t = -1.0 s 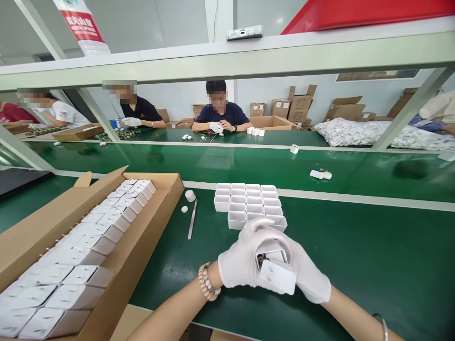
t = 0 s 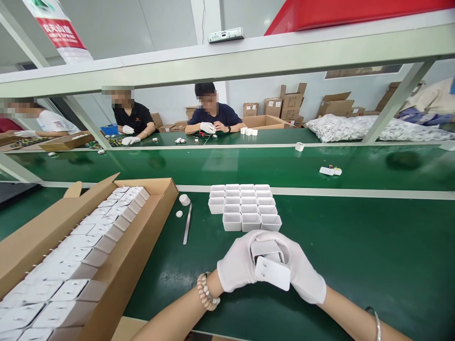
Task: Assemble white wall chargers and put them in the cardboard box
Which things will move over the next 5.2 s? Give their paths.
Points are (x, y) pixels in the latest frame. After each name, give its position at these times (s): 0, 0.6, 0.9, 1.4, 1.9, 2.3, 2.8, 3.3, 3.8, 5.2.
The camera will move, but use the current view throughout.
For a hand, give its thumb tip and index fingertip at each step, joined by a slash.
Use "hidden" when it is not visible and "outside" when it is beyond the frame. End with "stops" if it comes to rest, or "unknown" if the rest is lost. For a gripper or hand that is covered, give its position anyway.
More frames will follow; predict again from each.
white wall charger: (270, 262) (271, 265) (262, 259) (264, 259) (265, 258) (266, 261) (262, 260) (272, 279) (273, 280) (275, 248)
left hand: (282, 280)/(278, 242) (277, 263)/(276, 233) (271, 256)/(269, 236) (268, 251)/(265, 243) (267, 250)/(264, 249) (269, 254)/(268, 249) (270, 258)/(274, 241) (277, 271)/(282, 261) (277, 273)/(284, 266) (258, 231)/(289, 255)
right hand: (261, 267)/(260, 243) (259, 268)/(259, 234) (263, 273)/(262, 221) (275, 251)/(269, 237) (276, 246)/(270, 234) (271, 253)/(264, 230) (273, 257)/(263, 229) (266, 274)/(252, 237) (265, 269)/(250, 238) (278, 226)/(263, 232)

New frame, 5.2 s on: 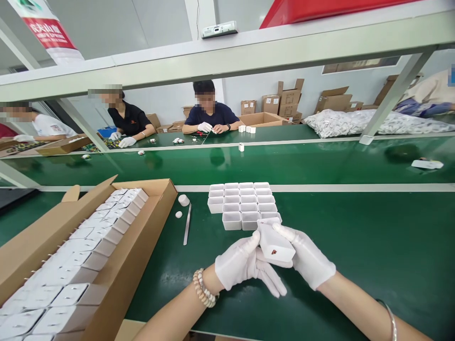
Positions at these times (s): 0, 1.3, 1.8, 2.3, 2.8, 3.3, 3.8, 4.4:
white wall charger: (275, 246) (275, 248) (272, 252) (259, 263) (256, 259) (228, 266) (200, 278) (202, 269)
left hand: (257, 229)/(289, 253) (271, 258)/(279, 248) (268, 267)/(280, 259) (251, 281)/(267, 260) (255, 284)/(266, 261) (227, 276)/(234, 265) (204, 286)/(209, 274) (206, 279)/(211, 268)
right hand: (277, 223)/(262, 231) (270, 241)/(263, 235) (266, 256)/(263, 247) (264, 260)/(254, 253) (267, 273)/(257, 258) (269, 268)/(258, 246) (264, 260)/(256, 248) (263, 258)/(257, 250)

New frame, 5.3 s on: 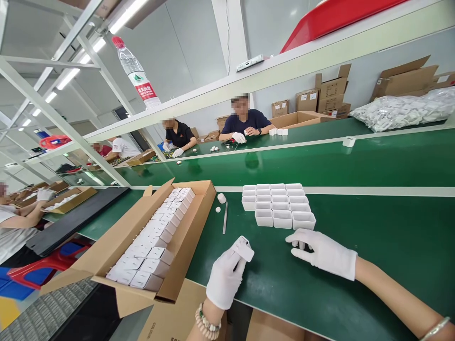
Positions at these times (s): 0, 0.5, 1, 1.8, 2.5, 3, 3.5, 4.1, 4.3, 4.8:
white wall charger: (243, 250) (242, 248) (247, 247) (287, 254) (295, 243) (290, 236) (295, 247) (295, 245) (296, 252) (296, 250)
left hand: (243, 255)/(248, 247) (243, 254)/(248, 244) (243, 239)/(246, 231) (287, 258)/(293, 248) (296, 237)/(297, 238) (288, 226)/(276, 235) (293, 235)/(280, 240) (296, 236)/(277, 241) (299, 240)/(282, 246) (298, 236)/(284, 242)
right hand: (293, 249)/(287, 243) (293, 250)/(287, 243) (292, 248)/(287, 244) (308, 279)/(271, 237) (282, 257)/(280, 242) (286, 244)/(281, 233) (284, 258)/(283, 241) stops

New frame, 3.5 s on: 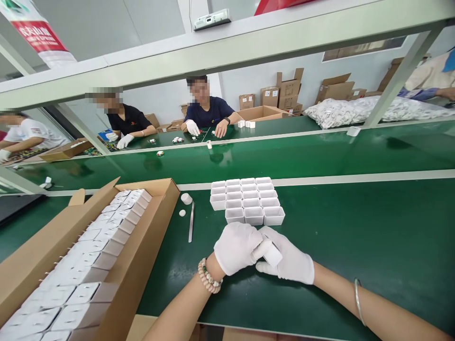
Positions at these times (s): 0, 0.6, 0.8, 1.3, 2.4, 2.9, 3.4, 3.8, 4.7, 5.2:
left hand: (268, 240)/(254, 246) (271, 241)/(251, 248) (275, 246)/(256, 253) (273, 242)/(258, 248) (271, 236)/(258, 247) (274, 233)/(269, 244) (274, 246)/(256, 242) (287, 259)/(284, 239) (286, 267)/(283, 234) (280, 249)/(283, 237)
right hand: (259, 266)/(257, 246) (260, 261)/(263, 246) (261, 261)/(262, 248) (261, 263)/(260, 247) (263, 263)/(262, 248) (262, 260)/(257, 241) (260, 261)/(260, 247) (268, 253)/(263, 240) (265, 275)/(253, 240) (266, 267)/(256, 223)

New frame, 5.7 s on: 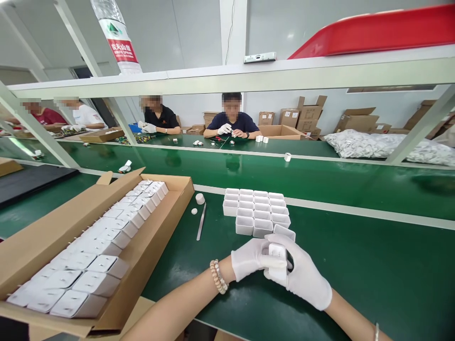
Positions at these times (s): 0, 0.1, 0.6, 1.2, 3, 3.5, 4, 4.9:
white wall charger: (277, 262) (278, 264) (283, 271) (282, 271) hidden hidden hidden hidden
left hand: (291, 267)/(293, 258) (291, 272)/(292, 257) (296, 290)/(300, 252) (295, 280)/(292, 266) unknown
right hand: (269, 272)/(267, 241) (272, 273)/(266, 241) (276, 264)/(262, 248) (279, 251)/(265, 254) (269, 287)/(263, 254) (269, 285)/(257, 260) (290, 247)/(293, 219) (277, 242)/(286, 216)

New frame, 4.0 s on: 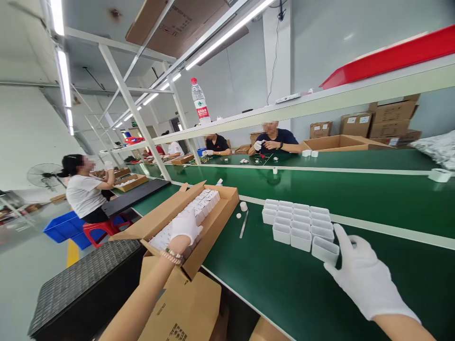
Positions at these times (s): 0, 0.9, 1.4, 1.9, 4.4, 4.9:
group of empty white charger shells: (299, 223) (300, 222) (296, 221) (294, 220) (295, 208) (295, 208)
empty white charger shell: (282, 233) (282, 233) (281, 230) (281, 230) (284, 270) (300, 260)
empty white charger shell: (325, 250) (324, 245) (317, 242) (315, 239) (321, 220) (321, 220)
green circuit board with white plug cap: (220, 182) (220, 182) (220, 182) (220, 182) (270, 163) (309, 211)
left hand: (214, 216)/(209, 212) (267, 206)/(264, 215) unknown
right hand: (331, 255)/(335, 227) (316, 249)/(329, 226) (312, 231)/(317, 222) (310, 231)/(314, 221) (282, 275)/(284, 248) (296, 261)/(295, 234)

